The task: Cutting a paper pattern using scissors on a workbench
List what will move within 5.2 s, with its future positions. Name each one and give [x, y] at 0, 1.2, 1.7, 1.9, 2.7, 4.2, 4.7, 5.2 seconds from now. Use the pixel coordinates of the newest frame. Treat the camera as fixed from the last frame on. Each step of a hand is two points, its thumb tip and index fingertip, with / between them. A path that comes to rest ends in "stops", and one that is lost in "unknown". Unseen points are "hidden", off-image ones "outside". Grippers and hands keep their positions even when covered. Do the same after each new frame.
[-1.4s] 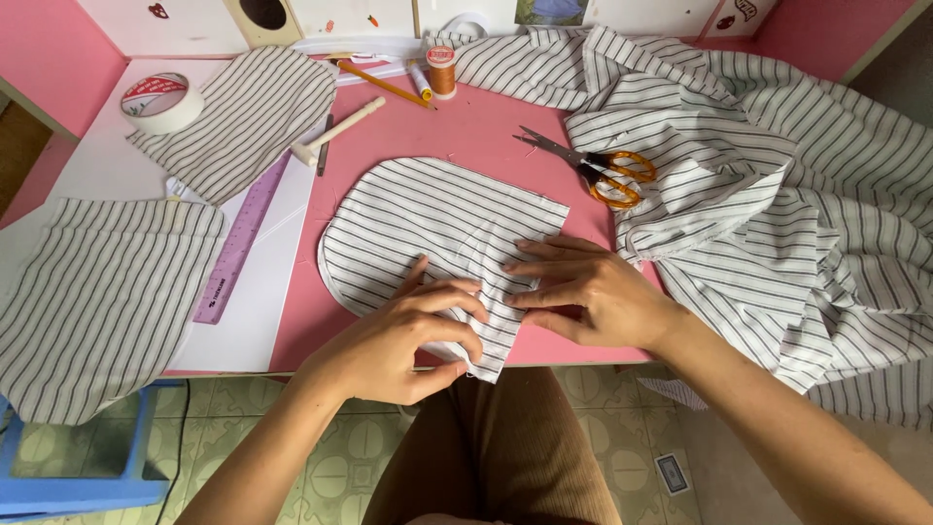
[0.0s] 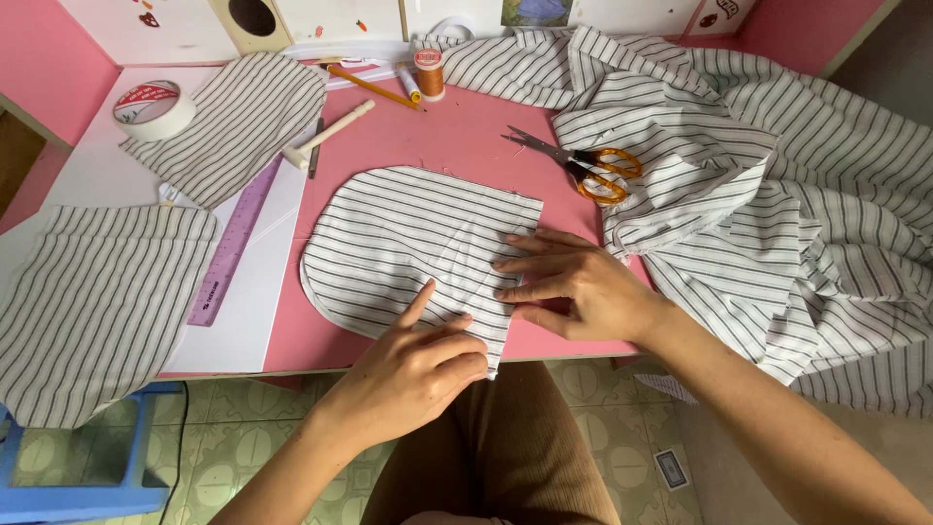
rounded paper pattern backed with striped fabric: [423, 254] [435, 247] [438, 252] [442, 253] [438, 249] [441, 255] [442, 256] [437, 246]
left hand: [481, 368]/[479, 372] [495, 385]/[494, 379] [327, 248]/[309, 251] [343, 257]/[333, 269] [327, 253]/[324, 253] [349, 290]/[358, 268] [343, 262]/[342, 252] [335, 274]/[313, 231]
right hand: [515, 319]/[494, 300] [431, 245]/[437, 188] [437, 237]/[434, 186] [435, 241]/[432, 187] [408, 272]/[410, 230] [404, 310]/[375, 273] [397, 335]/[362, 315] [385, 314]/[362, 291]

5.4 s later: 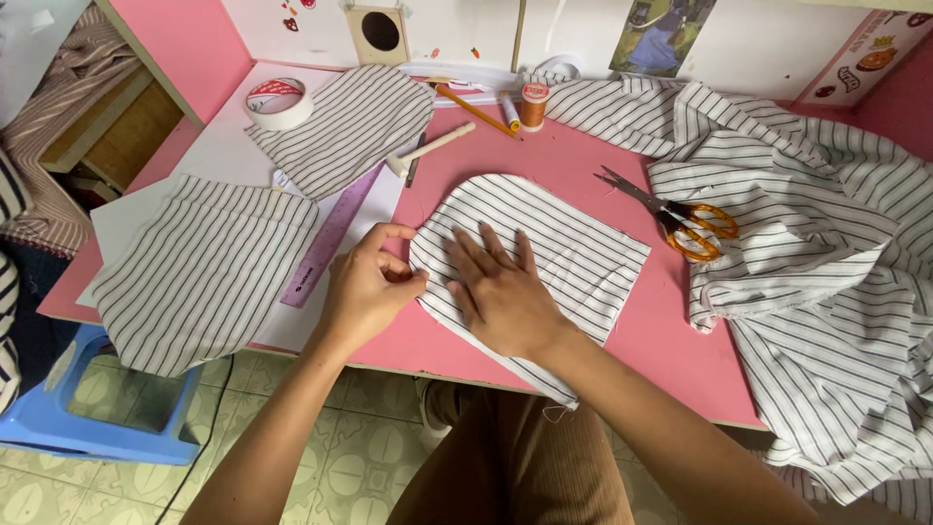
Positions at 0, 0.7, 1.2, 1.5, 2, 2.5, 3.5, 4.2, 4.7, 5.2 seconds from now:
rounded paper pattern backed with striped fabric: [525, 274] [525, 277] [522, 278] [524, 280] [523, 276] [541, 261] [538, 248] stops
left hand: [424, 280]/[413, 240] [417, 252]/[409, 218] [413, 249]/[420, 225] [472, 250]/[501, 216] [459, 237]/[448, 191] [535, 237]/[548, 204] [546, 329]/[553, 325] [560, 312]/[553, 326] [578, 298]/[566, 304] [533, 317]/[527, 322]
right hand: [452, 284]/[448, 245] [418, 332]/[419, 276] [423, 346]/[415, 295] [434, 327]/[433, 321] [450, 361]/[425, 346] [620, 314]/[602, 275] [607, 315]/[598, 301] [608, 315]/[599, 300] [593, 307]/[581, 299] [597, 301]/[592, 291]

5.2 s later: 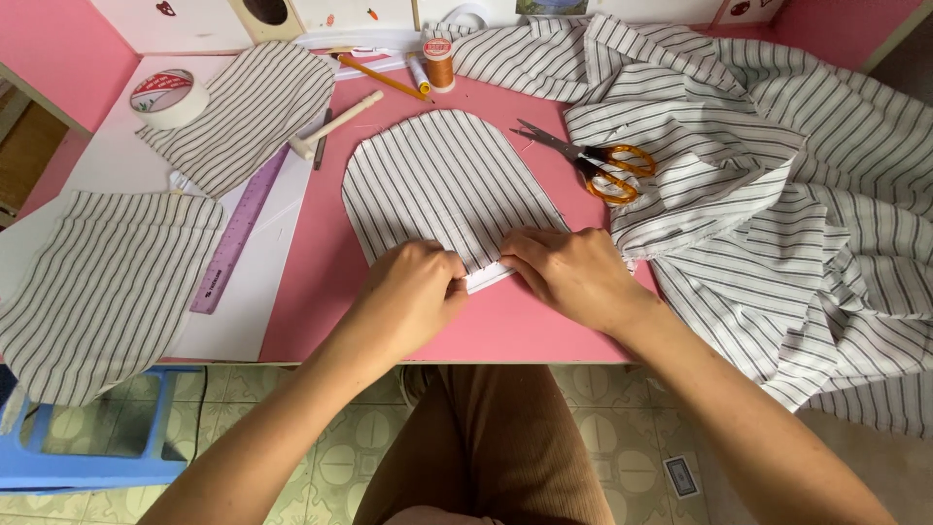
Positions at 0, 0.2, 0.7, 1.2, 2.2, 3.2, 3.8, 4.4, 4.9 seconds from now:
left hand: [453, 287]/[449, 293] [439, 299]/[443, 300] [435, 298]/[440, 301] [426, 295]/[434, 305] [490, 253]/[526, 223] [402, 127]/[417, 90] [436, 155]/[428, 112] [474, 190]/[490, 157] [471, 192]/[488, 154]
right hand: [511, 261]/[507, 251] [509, 266]/[507, 263] [510, 293]/[501, 269] [503, 321]/[485, 269] [501, 329]/[489, 286] [441, 147]/[433, 137] [456, 319]/[422, 287] [484, 338]/[481, 248] [426, 376]/[405, 268]

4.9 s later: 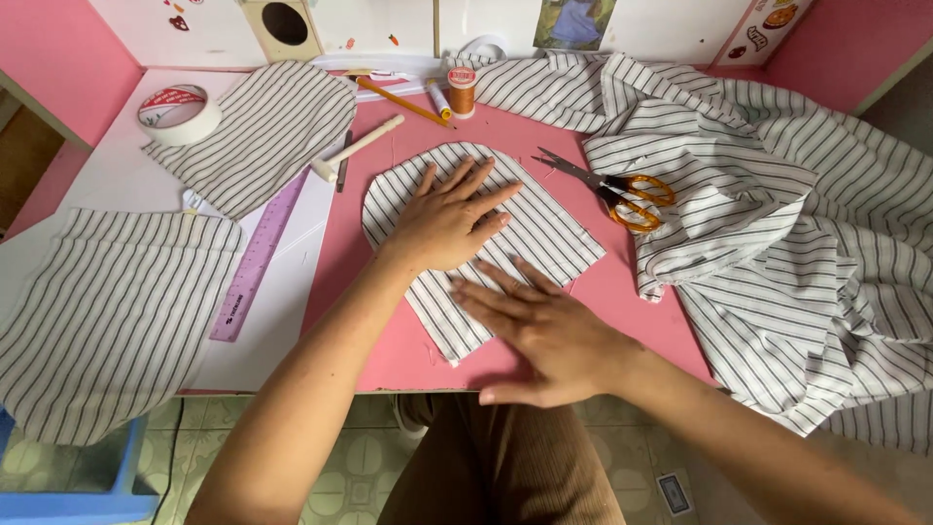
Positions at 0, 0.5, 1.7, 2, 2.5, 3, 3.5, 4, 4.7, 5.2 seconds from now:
rounded paper pattern backed with striped fabric: [475, 245] [478, 245] [475, 163] [495, 224] [408, 152] [385, 147] [343, 96] [364, 88] [373, 88] [374, 88]
orange-handled scissors: [609, 187] [609, 187] hidden hidden [608, 174] [614, 198] [616, 161] [542, 212] stops
left hand: [506, 218]/[520, 180] [507, 217]/[521, 179] [353, 102]/[358, 109] [361, 127]/[360, 118] [327, 154]/[316, 140] [310, 140]/[289, 118] [260, 126]/[241, 111] [292, 128]/[275, 107] [302, 128]/[291, 114] [303, 126]/[295, 115]
right hand: [479, 406]/[452, 295] [481, 416]/[449, 308] [595, 165]/[587, 166] [603, 174]/[580, 168] [599, 184]/[602, 163] [645, 205]/[616, 171] [603, 179]/[580, 156] [517, 230]/[512, 212] [521, 217]/[524, 224] [523, 212]/[522, 221]

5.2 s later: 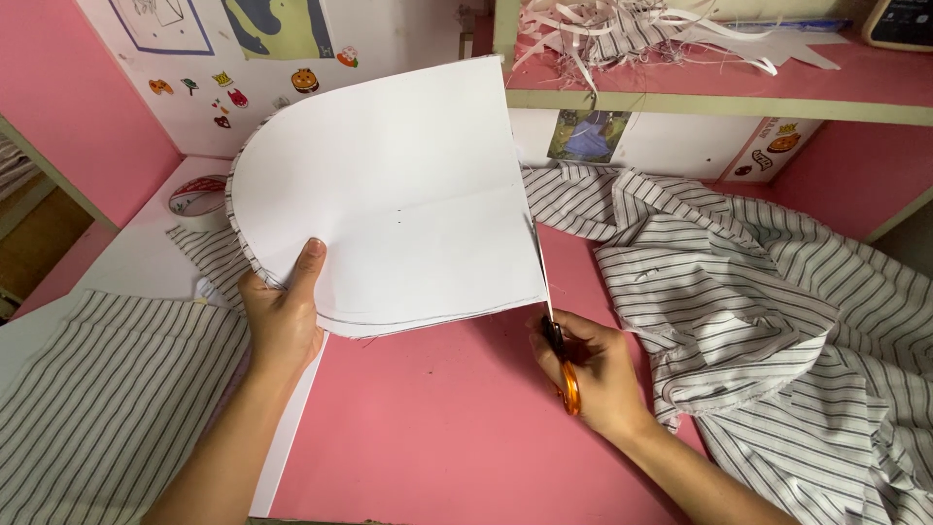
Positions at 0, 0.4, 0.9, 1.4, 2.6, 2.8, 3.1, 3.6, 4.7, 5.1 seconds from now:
rounded paper pattern backed with striped fabric: [391, 207] [392, 208] [414, 224] [416, 224] [446, 254] [450, 262] [455, 269] [461, 273] [474, 297] [462, 351]
orange-handled scissors: [554, 330] [559, 332] [569, 328] [566, 324] [581, 318] [587, 323] [587, 321] [591, 323] [605, 317] [655, 261]
left hand: [318, 242]/[311, 229] [321, 244]/[311, 224] [333, 265]/[322, 248] [340, 258]/[328, 243] [370, 262]/[362, 244] [375, 264]/[369, 248] [379, 269]/[370, 253] [385, 269]/[378, 259] [411, 277]/[402, 269] [397, 298]/[385, 280]
right hand: [531, 337]/[531, 345] [535, 343]/[527, 336] [548, 339]/[536, 318] [548, 340]/[540, 305] [547, 327]/[548, 300] [551, 314]/[547, 299] [548, 314]/[552, 293] [557, 312]/[556, 292] [568, 295]/[574, 278] [628, 252]/[624, 260]

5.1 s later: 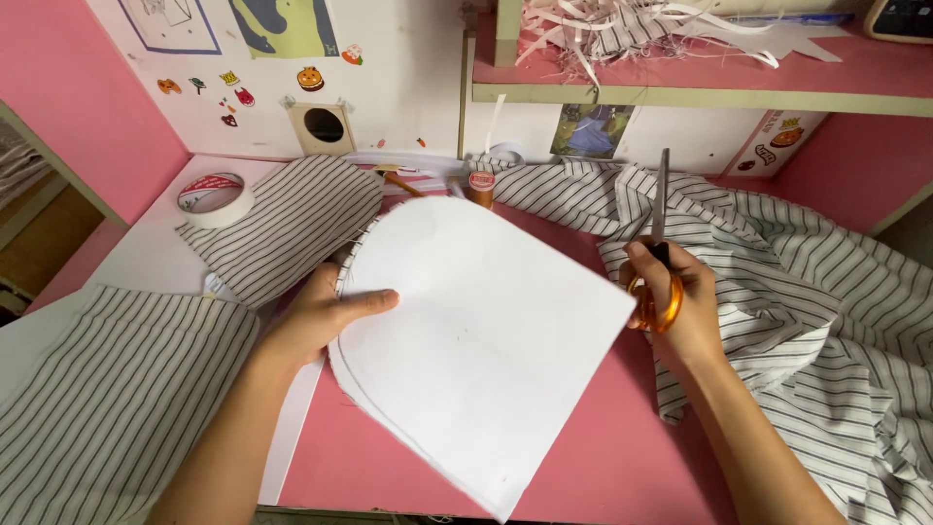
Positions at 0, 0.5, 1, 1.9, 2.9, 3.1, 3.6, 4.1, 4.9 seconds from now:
rounded paper pattern backed with striped fabric: [466, 343] [475, 392] [499, 317] [435, 291] [453, 298] [446, 295] [433, 296] [444, 323] [439, 319]
orange-handled scissors: [657, 254] [572, 310] [617, 275] [584, 314] [575, 318] stops
left hand: [403, 290]/[391, 273] [376, 263]/[398, 295] [412, 331]/[417, 311] [383, 277]/[378, 273] [412, 284]/[408, 277] [405, 281]/[401, 276] [394, 282]/[393, 266] [401, 299]/[406, 280] [395, 294]/[401, 275]
right hand: [631, 244]/[627, 253] [541, 330]/[545, 303] [572, 286]/[591, 268] [559, 329]/[557, 322] [555, 325]/[554, 321] [556, 331]/[553, 325] stops

